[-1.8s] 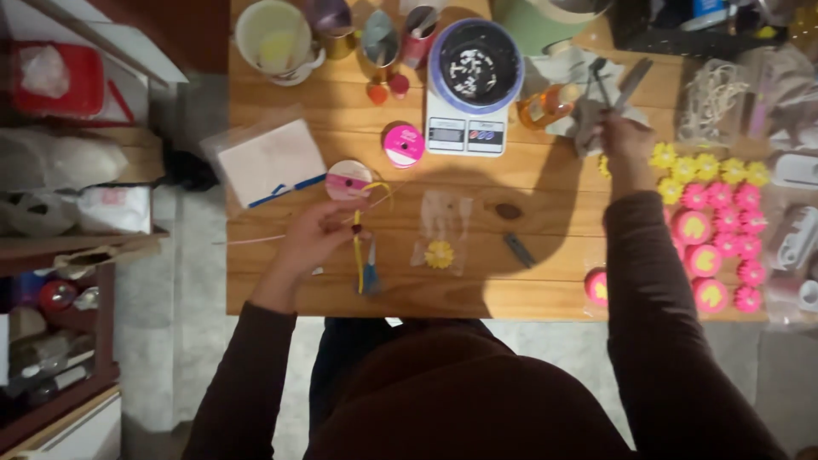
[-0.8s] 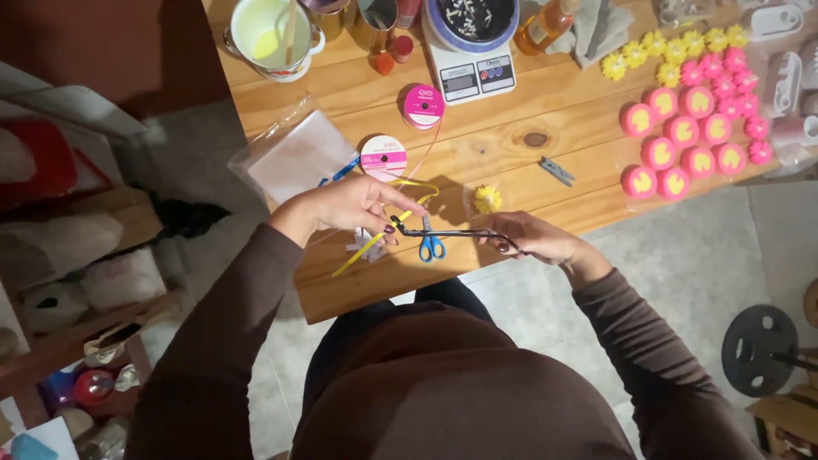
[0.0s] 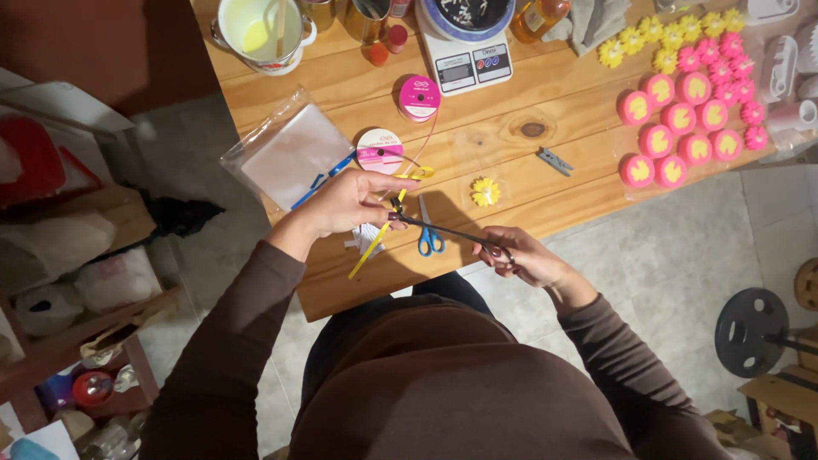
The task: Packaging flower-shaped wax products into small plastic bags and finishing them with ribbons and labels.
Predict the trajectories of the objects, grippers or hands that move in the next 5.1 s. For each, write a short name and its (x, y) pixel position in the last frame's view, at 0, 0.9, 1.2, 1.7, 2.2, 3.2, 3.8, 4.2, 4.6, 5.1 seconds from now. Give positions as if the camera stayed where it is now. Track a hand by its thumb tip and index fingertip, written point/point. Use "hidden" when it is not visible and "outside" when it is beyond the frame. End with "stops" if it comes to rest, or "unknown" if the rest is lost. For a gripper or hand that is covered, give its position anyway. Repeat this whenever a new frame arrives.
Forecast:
black long-handled wick trimmer: (454, 233) (467, 187) (462, 154) (464, 159) (715, 209) outside (727, 187) (693, 186) (593, 166) (596, 161)
piece of yellow ribbon: (382, 231) (394, 182) (412, 197) (409, 196) (583, 141) (773, 144) (719, 151) (672, 152) (600, 150) (522, 162)
left hand: (386, 218)/(417, 185) (379, 184)/(378, 123) (377, 161)/(342, 115) (409, 206)/(414, 191) (444, 150)/(443, 158) (532, 148)/(528, 158) (514, 152)/(510, 163) (493, 151)/(488, 161) (479, 153)/(478, 156) (455, 182)/(452, 187)
right hand: (494, 256)/(478, 253) (459, 240)/(459, 228) (415, 210)/(421, 199) (434, 205)/(439, 197) (564, 255)/(531, 229) (656, 224)/(619, 210) (617, 219)/(608, 211) (593, 211)/(593, 214) (553, 200)/(560, 197) (554, 208)/(555, 194)

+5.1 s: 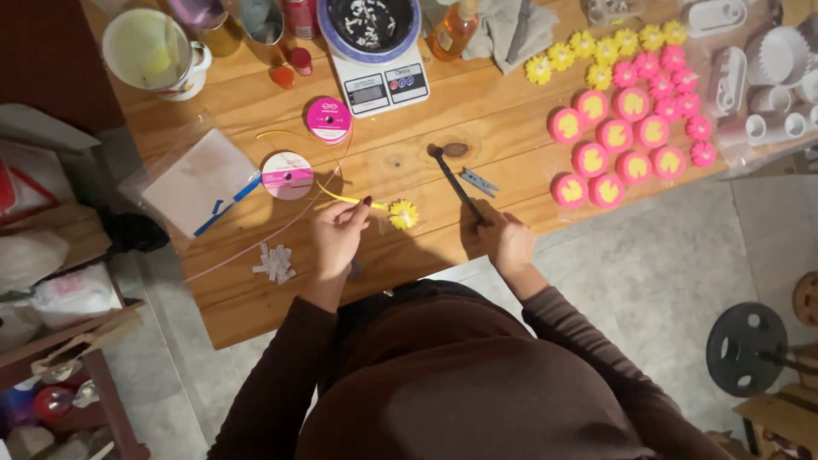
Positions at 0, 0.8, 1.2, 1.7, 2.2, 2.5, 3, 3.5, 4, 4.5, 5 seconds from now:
black long-handled wick trimmer: (459, 189) (457, 169) stops
left hand: (366, 201)/(367, 205) (393, 192)/(379, 192) (391, 210)/(387, 205) (397, 205)/(401, 199) (402, 213)/(407, 207) (403, 211)/(409, 204) (391, 202)/(393, 197) (402, 209)/(401, 202) stops
right hand: (483, 226)/(484, 210) (446, 212)/(445, 203) (421, 205)/(423, 190) (421, 203)/(418, 197) (416, 215)/(416, 203) (414, 214)/(412, 208) (417, 211)/(416, 205) (414, 208)/(413, 204) (416, 207)/(411, 198) (408, 207)/(411, 202) (456, 193)/(456, 175)

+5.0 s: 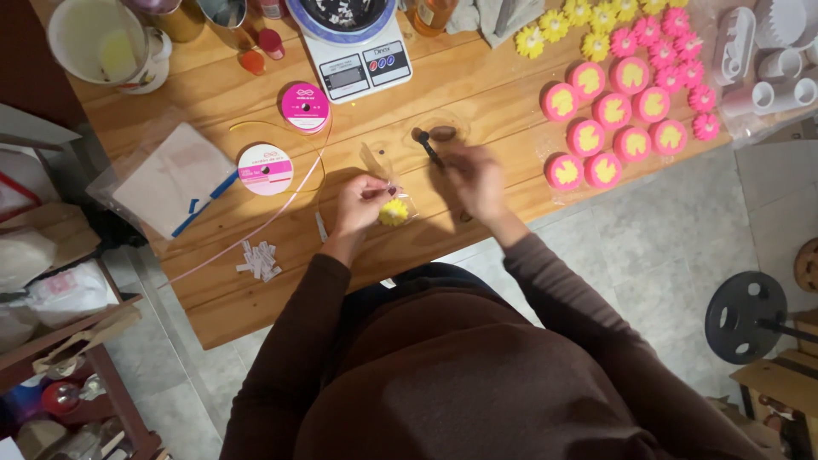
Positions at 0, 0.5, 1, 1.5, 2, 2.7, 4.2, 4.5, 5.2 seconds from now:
piece of yellow ribbon: (321, 187) (321, 187) (321, 187) (321, 187) (321, 187) (343, 174) (384, 189) (389, 196) (395, 206)
gray-blue clothespin: (462, 168) (456, 172) (405, 190) (396, 190) (392, 174) hidden (398, 203) stops
left hand: (394, 191)/(387, 186) (387, 188)/(386, 185) (389, 193)/(390, 184) (395, 202)/(389, 175) (294, 197)/(292, 187) (334, 181)/(332, 173) (372, 190)/(374, 185) (379, 201)/(381, 196) (383, 207)/(393, 201)
right hand: (448, 173)/(448, 154) (477, 183)/(480, 174) (431, 188)/(428, 189) (421, 188)/(417, 189) (416, 182)/(416, 172) (368, 206)/(367, 183) (410, 186)/(406, 183) (415, 196)/(410, 191) (407, 202)/(409, 194)

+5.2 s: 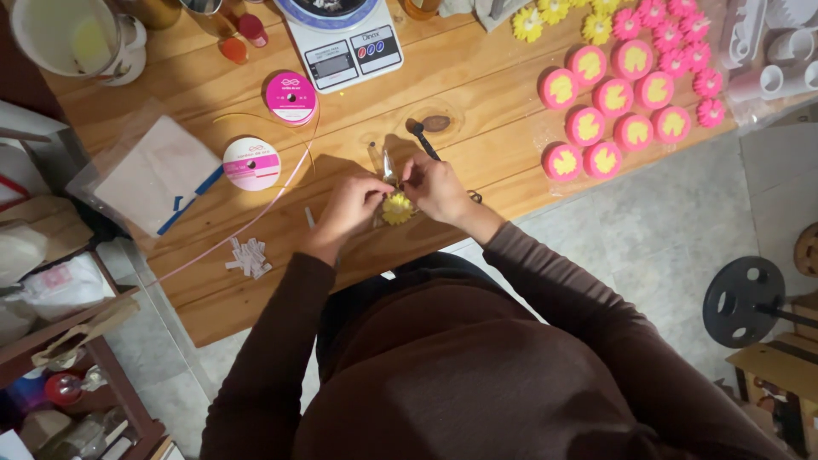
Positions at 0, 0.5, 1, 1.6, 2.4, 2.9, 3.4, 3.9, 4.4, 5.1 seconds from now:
piece of yellow ribbon: (394, 190) (398, 192) (397, 189) (395, 186) (394, 188) (396, 187) (391, 185) (388, 174) (377, 175) (395, 164)
left hand: (382, 192)/(392, 186) (393, 194)/(394, 179) (395, 191)/(394, 185) (389, 185)/(391, 178) (392, 192)/(390, 191) (390, 196)/(393, 192) (386, 180)/(388, 177) (372, 162)/(369, 159) (375, 182)/(375, 181) (383, 165)/(384, 162)
right hand: (406, 186)/(408, 178) (402, 188)/(410, 179) (401, 190)/(410, 176) (401, 189)/(401, 169) (399, 182)/(403, 190) (396, 180)/(400, 185) (400, 181)/(399, 185) (403, 187)/(403, 187) (396, 192)/(390, 182) (398, 178)/(390, 152)

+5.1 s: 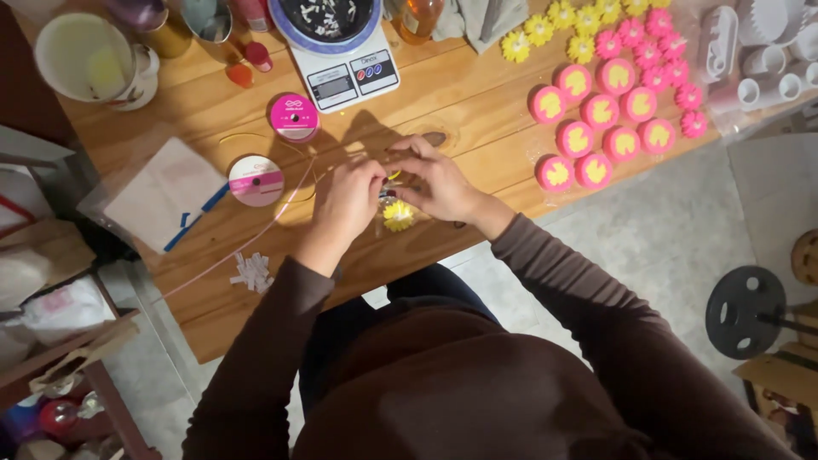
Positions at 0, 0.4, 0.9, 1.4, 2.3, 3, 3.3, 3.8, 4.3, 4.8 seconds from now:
piece of yellow ribbon: (391, 176) (390, 173) (389, 156) (390, 193) (394, 202) (392, 196) (392, 198) stops
left hand: (379, 178)/(380, 175) (375, 173)/(369, 171) (370, 158)/(366, 159) (375, 200)/(377, 193) (389, 203)/(391, 197) (387, 194)/(387, 190) (385, 197)/(386, 194) (386, 201)/(385, 196) (390, 210)/(386, 203) (392, 205)/(384, 190)
right hand: (393, 189)/(385, 165) (409, 171)/(411, 166) (410, 153)/(412, 149) (410, 188)/(413, 183) (406, 198)/(402, 194) (398, 198)/(399, 192) (403, 196)/(401, 192) (395, 196)/(394, 202) stops

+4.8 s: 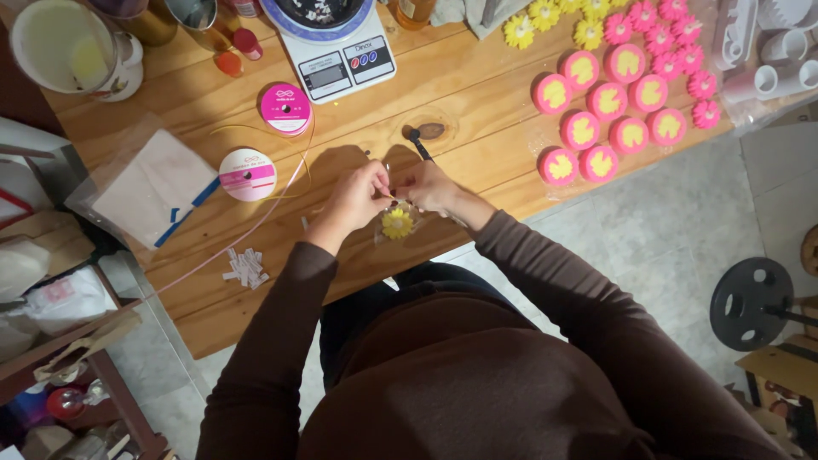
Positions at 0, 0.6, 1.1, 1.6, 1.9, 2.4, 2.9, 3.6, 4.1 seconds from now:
piece of yellow ribbon: (394, 198) (389, 196) (385, 194) (385, 199) (386, 199) (387, 199) (384, 201) (375, 198) (374, 201)
small clear bag with yellow wax flower: (397, 221) (400, 215) (392, 219) (393, 223) (394, 222) (395, 226) (398, 227) (391, 225) (372, 229)
left hand: (392, 200)/(384, 185) (386, 198)/(381, 194) (379, 198)/(371, 194) (378, 195)/(380, 189) (380, 198)/(384, 195) (383, 198)/(380, 188) (372, 202)/(367, 192) (359, 199)/(351, 195) (360, 203)/(358, 187)
right hand: (394, 194)/(400, 199) (395, 193)/(400, 199) (395, 191)/(393, 200) (389, 193)/(389, 200) (388, 193)/(392, 202) (389, 194)/(393, 197) (396, 200)/(402, 196) (401, 194)/(412, 188) (380, 191)/(376, 183)

